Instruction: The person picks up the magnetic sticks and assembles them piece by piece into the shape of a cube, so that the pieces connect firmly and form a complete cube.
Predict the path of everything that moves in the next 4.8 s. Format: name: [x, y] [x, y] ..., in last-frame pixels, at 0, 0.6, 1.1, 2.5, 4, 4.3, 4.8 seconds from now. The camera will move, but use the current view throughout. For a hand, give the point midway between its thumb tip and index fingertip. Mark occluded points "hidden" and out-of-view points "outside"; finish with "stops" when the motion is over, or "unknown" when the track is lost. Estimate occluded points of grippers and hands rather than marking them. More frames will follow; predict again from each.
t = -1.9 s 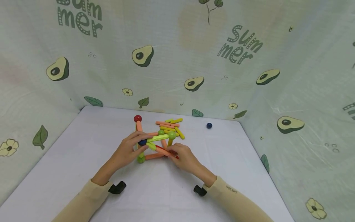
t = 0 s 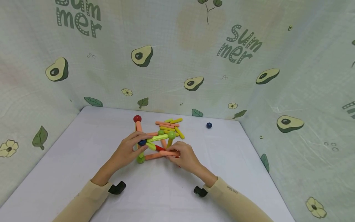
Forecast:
magnetic stick-and-ball cube frame: [154, 141] [154, 141] [154, 140] [153, 139] [146, 136] [146, 136] [149, 136]
long peach magnetic stick: [169, 153] [163, 151] [161, 150] [159, 147] [149, 149] [145, 149] [141, 146]
right hand: [166, 156] [161, 154] [160, 152] [166, 146] [163, 139] [164, 140] [168, 146]

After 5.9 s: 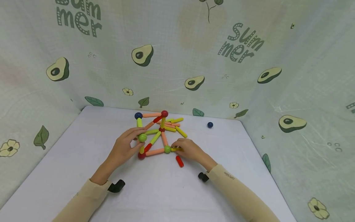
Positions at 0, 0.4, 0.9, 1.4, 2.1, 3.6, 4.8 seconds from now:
long yellow magnetic stick: [177, 149] [177, 149] [180, 150] [175, 141] [155, 136] stops
dark blue magnetic ball: [210, 125] [210, 125] [210, 125] [210, 125] [210, 125] [211, 125] [185, 130]
right hand: [173, 152] [173, 152] [178, 152] [172, 144] [153, 137] [212, 127] [185, 131]

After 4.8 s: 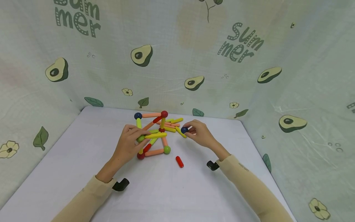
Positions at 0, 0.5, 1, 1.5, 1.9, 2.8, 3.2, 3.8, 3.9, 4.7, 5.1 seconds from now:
dark blue magnetic ball: [184, 130] [171, 134] [170, 134] [170, 133] [170, 134] [169, 133] [170, 133] [170, 133] [170, 133] [168, 133] [169, 130]
long yellow magnetic stick: [181, 133] [181, 133] [181, 133] [181, 133] [181, 133] [185, 132] [181, 137] [173, 141] [172, 141] [167, 142] [167, 140]
left hand: [149, 139] [149, 139] [160, 137] [165, 137] [164, 137] [163, 136] [163, 136] [164, 136] [164, 136] [154, 136] [144, 140]
right hand: [185, 132] [171, 135] [170, 135] [173, 135] [182, 135] [187, 135] [183, 139] [172, 144] [171, 144] [167, 142] [166, 140]

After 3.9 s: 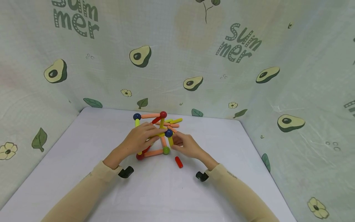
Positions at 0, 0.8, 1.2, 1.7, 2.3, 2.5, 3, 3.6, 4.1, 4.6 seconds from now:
long peach magnetic stick: [173, 129] [173, 129] [173, 129] [173, 129] [173, 129] [173, 129] [176, 131] [180, 135] [162, 148] [147, 144]
left hand: [163, 137] [153, 137] [143, 141] stops
right hand: [170, 144] [166, 143] [166, 141] [173, 150] [179, 162] [181, 156] [174, 131] [183, 139] [166, 152] [151, 148]

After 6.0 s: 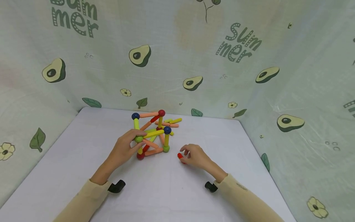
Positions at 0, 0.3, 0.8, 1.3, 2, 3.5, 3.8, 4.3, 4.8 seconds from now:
short red magnetic stick: [181, 157] [181, 158] [165, 151] [162, 149] [167, 151] [163, 149] [163, 148] [161, 146] [161, 146]
right hand: [181, 158] [182, 160] [164, 154] [161, 152] [165, 154] [162, 151] [160, 151] [158, 149] [168, 141]

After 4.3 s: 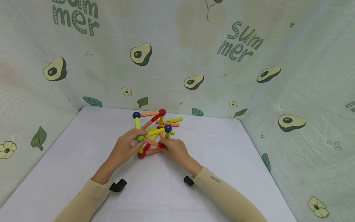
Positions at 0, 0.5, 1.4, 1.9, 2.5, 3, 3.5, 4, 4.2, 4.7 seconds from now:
short red magnetic stick: [161, 146] [162, 145] [151, 150] [148, 152] [143, 152] hidden hidden hidden hidden hidden
long yellow magnetic stick: [154, 133] [154, 132] [148, 133] [147, 137] hidden hidden hidden hidden hidden hidden
dark blue magnetic ball: [168, 129] [167, 128] [159, 136] [155, 140] [147, 140] stops
long yellow magnetic stick: [168, 136] [167, 138] [158, 147] [155, 151] [148, 151] [146, 151] stops
long peach magnetic stick: [151, 142] [151, 141] [142, 142] [142, 144] hidden hidden hidden hidden hidden hidden
long yellow magnetic stick: [172, 133] [172, 133] [172, 133] [172, 133] [171, 131] [176, 128] [173, 118] [160, 130] stops
right hand: [159, 149] [168, 140] [157, 154] [163, 147] [170, 132] [180, 130] [178, 121] [165, 130] [163, 131] [162, 129]

